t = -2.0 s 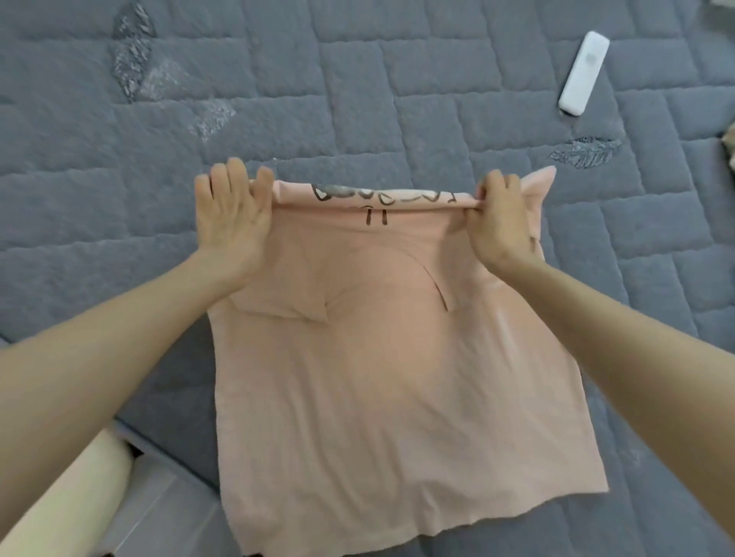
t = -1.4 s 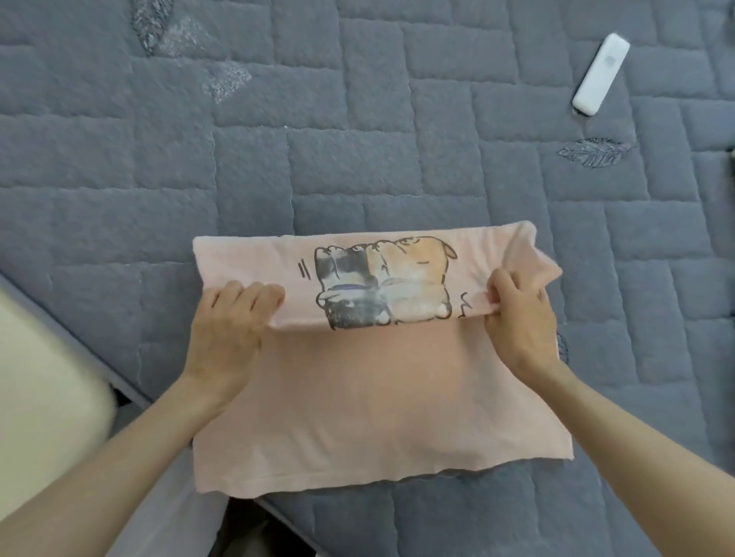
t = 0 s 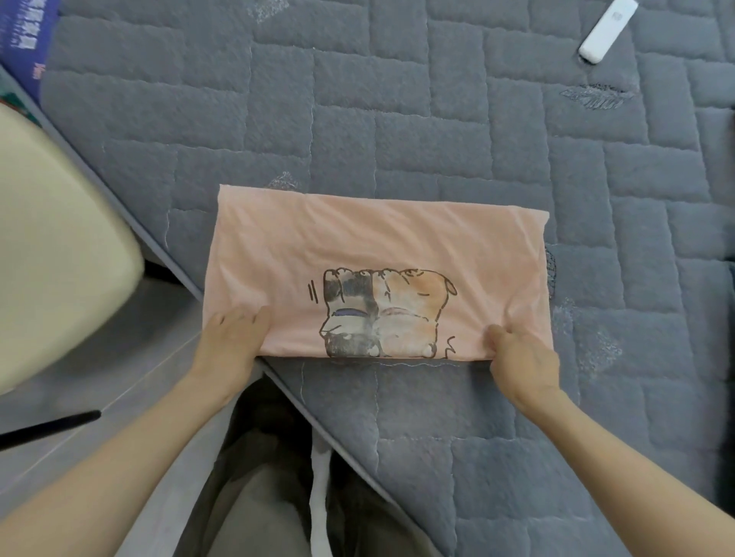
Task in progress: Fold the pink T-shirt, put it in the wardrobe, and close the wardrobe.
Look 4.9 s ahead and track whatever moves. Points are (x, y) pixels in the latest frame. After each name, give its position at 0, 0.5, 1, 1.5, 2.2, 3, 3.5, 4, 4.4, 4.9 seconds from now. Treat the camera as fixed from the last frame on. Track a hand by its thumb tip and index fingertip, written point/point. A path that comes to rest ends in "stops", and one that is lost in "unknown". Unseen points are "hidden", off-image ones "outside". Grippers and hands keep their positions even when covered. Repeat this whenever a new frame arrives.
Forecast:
pink T-shirt with cartoon print: (379, 279) (375, 284) (379, 293) (384, 293) (540, 17) (388, 281) (400, 233) (399, 241) (381, 224) (175, 367)
left hand: (238, 349)/(260, 318) (369, 259)/(375, 227) (427, 227)/(410, 217) (448, 225)/(427, 225) outside (296, 351)/(304, 331) (348, 192)/(325, 154) (360, 170)/(341, 189) (298, 147)/(299, 172) outside
right hand: (504, 352)/(498, 343) (442, 359)/(437, 376) (448, 326)/(445, 334) (488, 322)/(481, 325) outside (447, 374)/(455, 370) (449, 217)/(492, 200) (454, 195)/(463, 220) (455, 154)/(462, 175) (190, 231)/(239, 223)

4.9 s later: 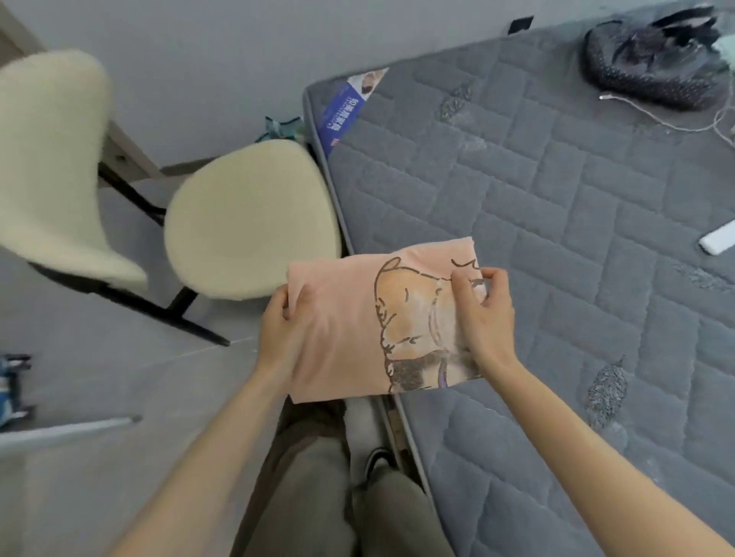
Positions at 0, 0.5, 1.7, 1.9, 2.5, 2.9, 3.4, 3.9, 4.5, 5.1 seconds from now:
pink T-shirt with cartoon print: (385, 324) outside hidden hidden hidden hidden hidden hidden hidden hidden
left hand: (309, 282)/(313, 286) outside unknown
right hand: (459, 270)/(469, 273) outside unknown

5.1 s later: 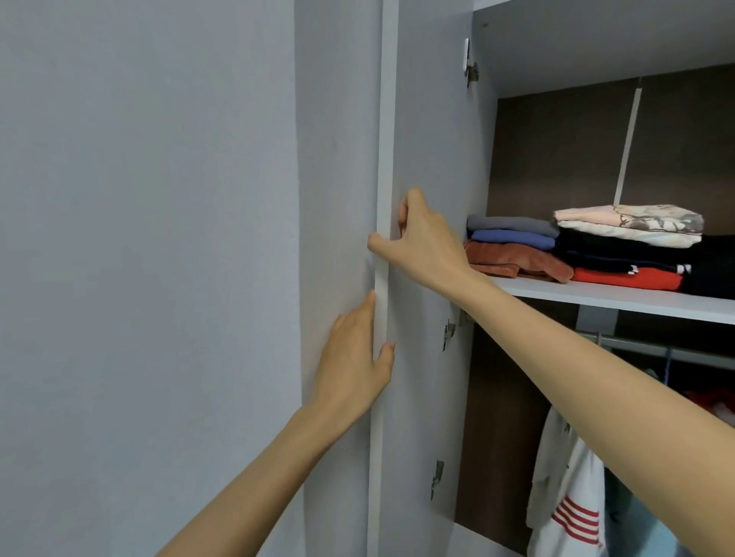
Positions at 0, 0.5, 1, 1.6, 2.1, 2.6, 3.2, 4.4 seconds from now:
white wardrobe door: (419, 316) (468, 316) (521, 305) (500, 296) (507, 295) (509, 323) stops
left hand: (392, 336)/(374, 284) (495, 361)/(493, 304) (618, 356)/(632, 303) (613, 337)/(625, 292) (646, 327)/(643, 286) outside unknown
right hand: (371, 235)/(402, 222) (493, 240)/(509, 226) (676, 236)/(676, 230) (667, 232)/(663, 222) (717, 244)/(705, 232) outside unknown

